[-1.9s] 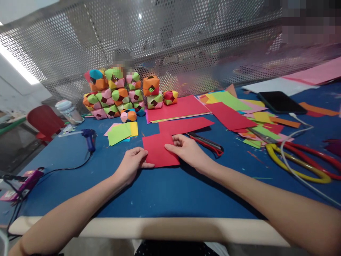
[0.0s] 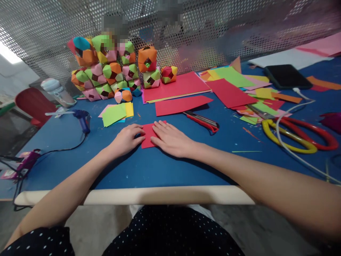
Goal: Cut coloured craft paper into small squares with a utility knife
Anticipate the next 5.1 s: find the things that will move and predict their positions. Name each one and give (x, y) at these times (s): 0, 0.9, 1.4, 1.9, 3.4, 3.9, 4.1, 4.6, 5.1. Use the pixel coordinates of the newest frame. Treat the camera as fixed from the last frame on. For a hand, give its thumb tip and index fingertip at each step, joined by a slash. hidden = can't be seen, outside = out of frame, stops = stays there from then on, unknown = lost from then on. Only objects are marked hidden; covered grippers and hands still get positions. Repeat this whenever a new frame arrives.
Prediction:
red paper square: (150, 135) (150, 135) (152, 134) (157, 133) (152, 136) (155, 134) (155, 134) (157, 133) (154, 129)
left hand: (144, 138)/(146, 136) (147, 140)/(145, 136) (146, 143)/(157, 136) (145, 143)/(155, 136) (151, 140)/(151, 131) (148, 139)/(150, 131) (148, 138)/(149, 130) (148, 141)/(150, 129) (152, 148)/(158, 144)
right hand: (151, 139)/(152, 127) (156, 138)/(153, 128) (156, 139)/(156, 126) (168, 147)/(166, 130) (157, 141)/(155, 126) (170, 137)/(168, 132) (165, 128)/(162, 116) (166, 140)/(161, 124) (162, 143)/(163, 127)

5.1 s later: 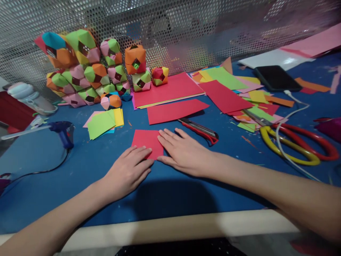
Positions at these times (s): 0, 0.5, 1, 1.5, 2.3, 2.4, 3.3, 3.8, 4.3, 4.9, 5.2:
red and black utility knife: (200, 131) (197, 126) (198, 130) (206, 134) (206, 134) (206, 134) (198, 131) (188, 132) (182, 135) (187, 137) (188, 139)
left hand: (148, 169)/(153, 162) (141, 152)/(138, 148) (150, 162)/(156, 152) (166, 179)/(166, 163) (165, 182)/(159, 172) (164, 181)/(157, 173) (142, 150)/(136, 136) (139, 149)/(141, 139) (134, 146)/(138, 145) (133, 143)/(132, 136) (142, 149)/(152, 140)
right hand: (158, 159)/(157, 138) (189, 130)/(194, 123) (202, 135)/(197, 131) (169, 160)/(162, 156) (165, 171)/(154, 160) (165, 170)/(154, 161) (199, 138)/(199, 129) (191, 136)/(190, 135) (188, 138)/(182, 135) (189, 139)/(179, 136) (191, 140)/(181, 139)

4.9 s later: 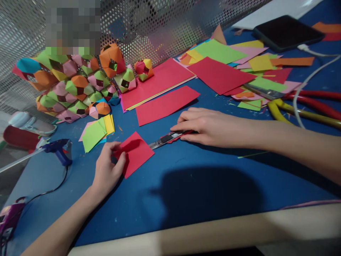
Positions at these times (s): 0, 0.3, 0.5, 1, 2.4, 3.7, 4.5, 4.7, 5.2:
red paper square: (134, 153) (137, 152) (138, 150) hidden (139, 155) (141, 157) stops
red and black utility knife: (176, 136) (176, 138) (177, 140) (179, 141) (181, 152) (179, 170) (174, 175) (174, 176) (169, 178)
left hand: (122, 152)/(120, 145) (132, 157)/(140, 146) (139, 161)/(149, 149) unknown
right hand: (180, 137)/(170, 135) (181, 139)/(172, 138) (182, 141)/(173, 141) (186, 145)/(174, 143) (186, 157)/(175, 155) (180, 181)/(170, 169) (174, 189)/(164, 176) (172, 189)/(161, 177) (169, 193)/(155, 180)

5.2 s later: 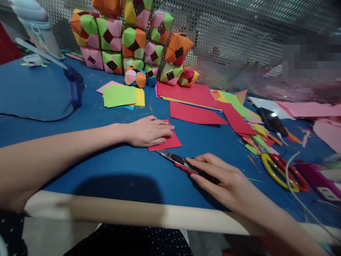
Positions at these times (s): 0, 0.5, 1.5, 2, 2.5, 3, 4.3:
red paper square: (166, 139) (166, 140) (172, 134) (178, 133) (182, 120) (131, 86) (130, 87)
red paper strip: (196, 114) (196, 114) (196, 114) (196, 114) (196, 114) (187, 112) (165, 119)
red and black utility knife: (187, 166) (182, 167) (213, 143) (221, 146) (231, 149) (244, 153) (244, 153)
left hand: (166, 141)/(169, 140) (166, 142)/(169, 140) (170, 141)/(163, 126) (171, 152)/(163, 136) (159, 125)/(157, 127) (131, 94)/(121, 95) (143, 108)/(149, 95)
right hand: (194, 175)/(182, 160) (191, 176)/(177, 163) (205, 148)/(200, 138) (180, 139)/(176, 139) (190, 134)/(185, 130) (207, 119)/(202, 115) (203, 117)/(203, 109)

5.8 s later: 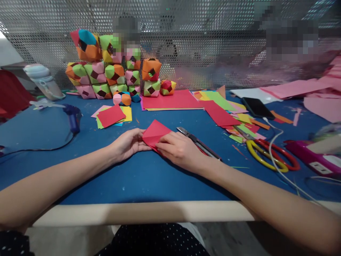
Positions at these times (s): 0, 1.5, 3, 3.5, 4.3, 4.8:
left hand: (145, 138)/(153, 134) (136, 134)/(139, 131) (135, 133)/(139, 131) (135, 133)/(136, 133) (134, 134)/(138, 139) (151, 149)/(142, 143)
right hand: (158, 148)/(156, 149) (164, 151)/(154, 151) (162, 154)/(152, 152) (161, 154)/(152, 152) (162, 154)/(151, 153) (164, 155)/(154, 155)

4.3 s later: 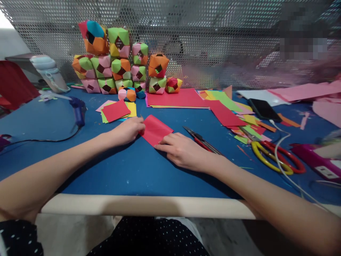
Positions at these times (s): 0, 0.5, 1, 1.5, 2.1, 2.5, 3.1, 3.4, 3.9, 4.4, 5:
red paper strip: (156, 131) (155, 130) (148, 127) (155, 127) (150, 132) (153, 133) (151, 128) (152, 130) (149, 132) (148, 130) (153, 128)
left hand: (139, 130)/(142, 134) (155, 145)/(145, 139) (154, 143)/(145, 140) (149, 143)/(145, 142) (155, 145)/(143, 141) (152, 142)/(146, 139) (152, 143)/(145, 140) (155, 144)/(143, 140) (153, 144)/(142, 140) (154, 145)/(142, 141) (154, 143)/(144, 138)
right hand: (166, 150)/(155, 149) (168, 151)/(157, 151) (154, 127)/(152, 128) (140, 129)/(139, 124) (155, 134)/(156, 123) (138, 127)/(133, 127) (147, 135)/(146, 124) (158, 143)/(161, 126) (149, 132)/(145, 123) (153, 139)/(148, 128) (163, 156)/(158, 137)

